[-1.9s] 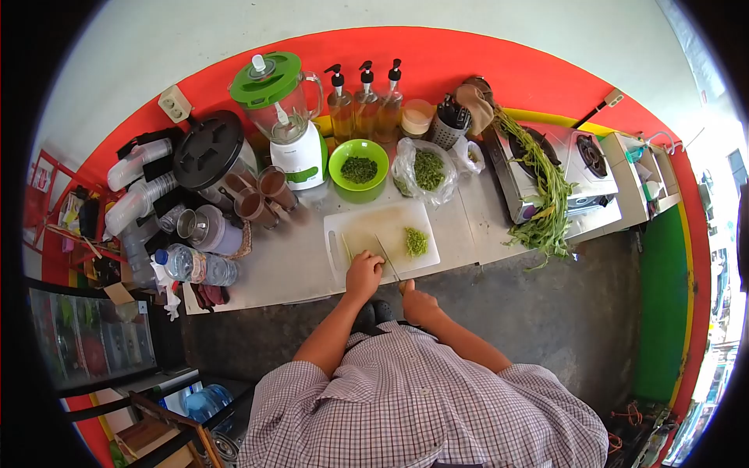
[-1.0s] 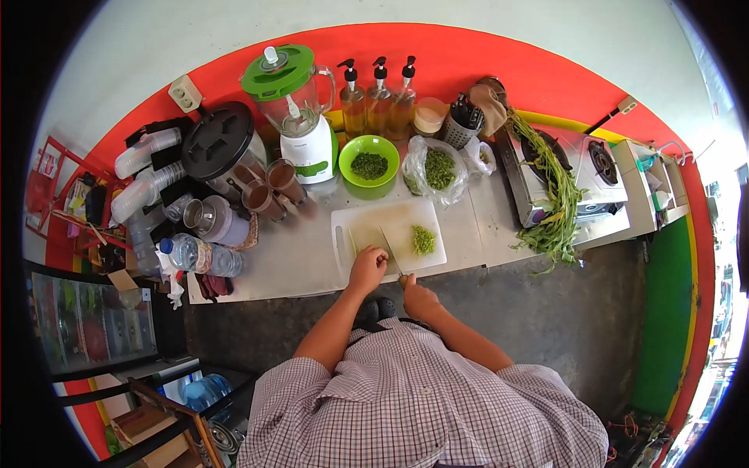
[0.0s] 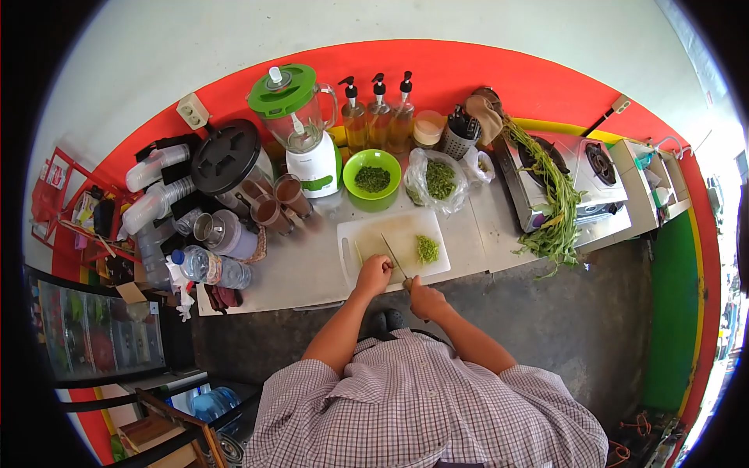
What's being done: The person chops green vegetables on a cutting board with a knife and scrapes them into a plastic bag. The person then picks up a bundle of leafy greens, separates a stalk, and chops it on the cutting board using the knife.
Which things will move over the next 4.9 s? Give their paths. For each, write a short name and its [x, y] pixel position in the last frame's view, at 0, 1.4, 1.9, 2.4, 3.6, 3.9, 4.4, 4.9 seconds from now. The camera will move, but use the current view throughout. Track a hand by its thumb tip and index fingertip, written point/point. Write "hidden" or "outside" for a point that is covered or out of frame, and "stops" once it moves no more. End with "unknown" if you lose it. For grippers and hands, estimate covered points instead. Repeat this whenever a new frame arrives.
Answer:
kitchen knife with wooden handle: [397, 262] [396, 267] [393, 269] [391, 268] [417, 265] [423, 256] [406, 271] [412, 257]
thin green vegetable stalks: [358, 252] [358, 252] [358, 252] [358, 252] [358, 252] [359, 254] [374, 256] [372, 259]
left hand: [389, 270]/[390, 267] [390, 270]/[389, 269] [388, 272]/[388, 269] [388, 272]/[388, 271] [363, 270]/[362, 266] [364, 271]/[360, 267] [373, 272]/[372, 262] [367, 268]/[368, 257]
right hand: [416, 303]/[420, 283] [414, 308]/[414, 287] [409, 309]/[414, 288] [405, 309]/[412, 287] [435, 301]/[442, 281] [439, 291]/[446, 271] [428, 302]/[431, 285] [418, 291]/[427, 274]

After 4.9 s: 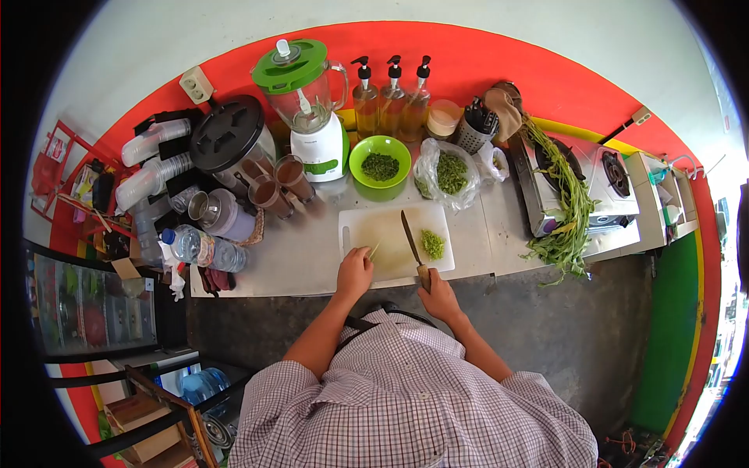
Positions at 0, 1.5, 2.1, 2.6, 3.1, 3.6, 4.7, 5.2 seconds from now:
kitchen knife with wooden handle: [415, 253] [403, 261] [400, 256] [397, 255] [395, 250] [396, 255] stops
left hand: [367, 260]/[369, 248] [377, 261]/[378, 257] [384, 259]/[383, 257] stops
right hand: [419, 289]/[429, 271] [407, 290]/[420, 286] [406, 288]/[419, 277] [406, 290]/[418, 277] [407, 289]/[414, 274] [408, 293]/[415, 279] stops

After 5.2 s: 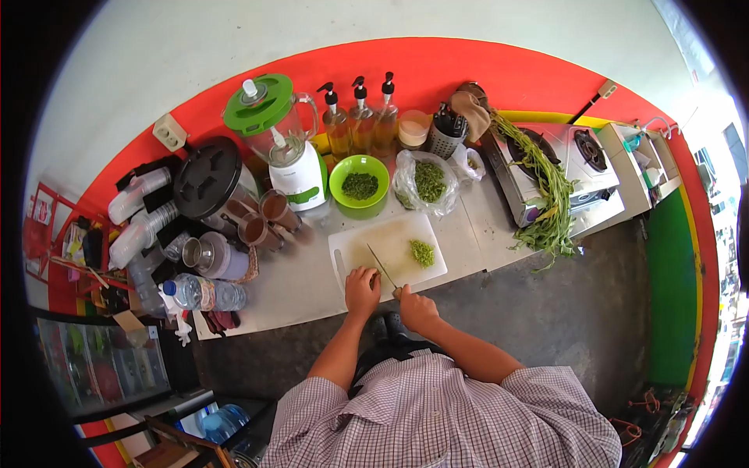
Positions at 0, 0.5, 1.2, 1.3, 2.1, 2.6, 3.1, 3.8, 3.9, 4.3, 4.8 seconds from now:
kitchen knife with wooden handle: [386, 273] [386, 280] [384, 275] [385, 279] [412, 266] [402, 270] [400, 271] [396, 266] [398, 272] [396, 272] [394, 267]
left hand: [378, 276]/[376, 273] [378, 276]/[377, 273] [377, 276]/[377, 272] [377, 276]/[376, 273] [394, 266]/[393, 264] [390, 273]/[394, 268] [383, 282]/[390, 268] [381, 278]/[385, 275] [381, 279]/[385, 275] [378, 281]/[385, 275] [376, 284]/[386, 274]
right hand: [406, 306]/[410, 292] [403, 316]/[408, 302] [403, 311]/[408, 295] [402, 316]/[407, 300] [422, 300]/[430, 287] [420, 308]/[426, 292] [418, 308]/[421, 292] [417, 307]/[419, 281] [416, 312]/[419, 288] [416, 316]/[417, 292] [415, 307]/[415, 288]

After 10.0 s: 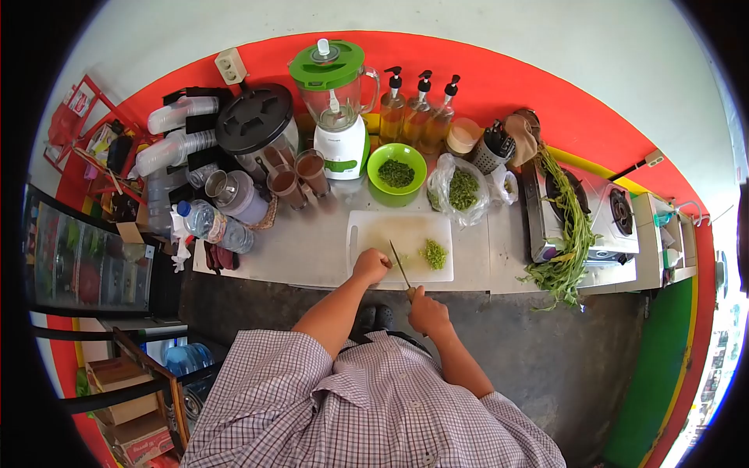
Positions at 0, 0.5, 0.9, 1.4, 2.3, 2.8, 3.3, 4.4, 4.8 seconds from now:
kitchen knife with wooden handle: [404, 274] [400, 275] [397, 271] [395, 272] [392, 261] [392, 261] [389, 266] [394, 270] [428, 267]
left hand: [383, 267]/[390, 266] [382, 267]/[386, 264] [381, 267]/[381, 264] [382, 268]/[383, 265] [383, 268]/[382, 266] [383, 269]/[383, 266] [382, 269]/[384, 266] [356, 260]/[345, 255] [351, 254]/[343, 253]
right hand: [414, 315]/[425, 291] [407, 316]/[416, 298] [402, 315]/[413, 298] [401, 313]/[413, 295] [399, 303]/[410, 285] [400, 305]/[413, 281] [395, 308]/[406, 288] [407, 308]/[413, 287] [428, 307]/[440, 290]

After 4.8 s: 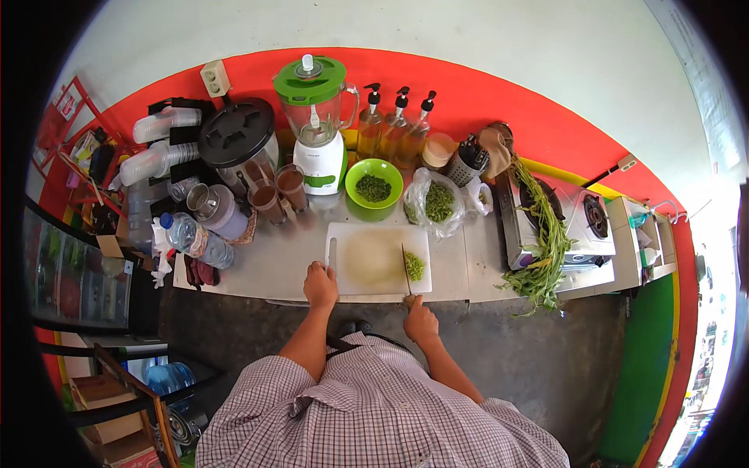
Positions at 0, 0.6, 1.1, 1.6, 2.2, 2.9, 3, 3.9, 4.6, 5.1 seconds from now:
kitchen knife with wooden handle: [407, 278] [422, 274] [436, 255] [403, 216] [405, 200] [420, 191] [420, 188] [424, 182] [402, 183] [419, 169]
white plastic cutting board: [378, 259] [386, 268] [387, 245] [351, 215] [364, 214] [371, 216] stops
pile of chopped green stems: [414, 266] [427, 276] [432, 246] [392, 199] [397, 187] [400, 184] [401, 182] [399, 170] [381, 171] [381, 171]
left hand: [331, 268]/[323, 267] [350, 277]/[351, 282] [342, 257]/[347, 259] [328, 238]/[330, 239] [355, 241]/[355, 242] [355, 234]/[355, 232] [354, 233]/[355, 231] [348, 239]/[348, 241] [353, 244]/[352, 246] [353, 242]/[352, 243]
right hand: [409, 317]/[420, 300] [420, 315]/[432, 298] [431, 297]/[444, 288] [425, 244]/[429, 229] [438, 214]/[432, 199] [454, 199]/[445, 185] [454, 197]/[446, 184] [459, 184]/[450, 172] [433, 175]/[423, 168] [435, 172]/[427, 164]

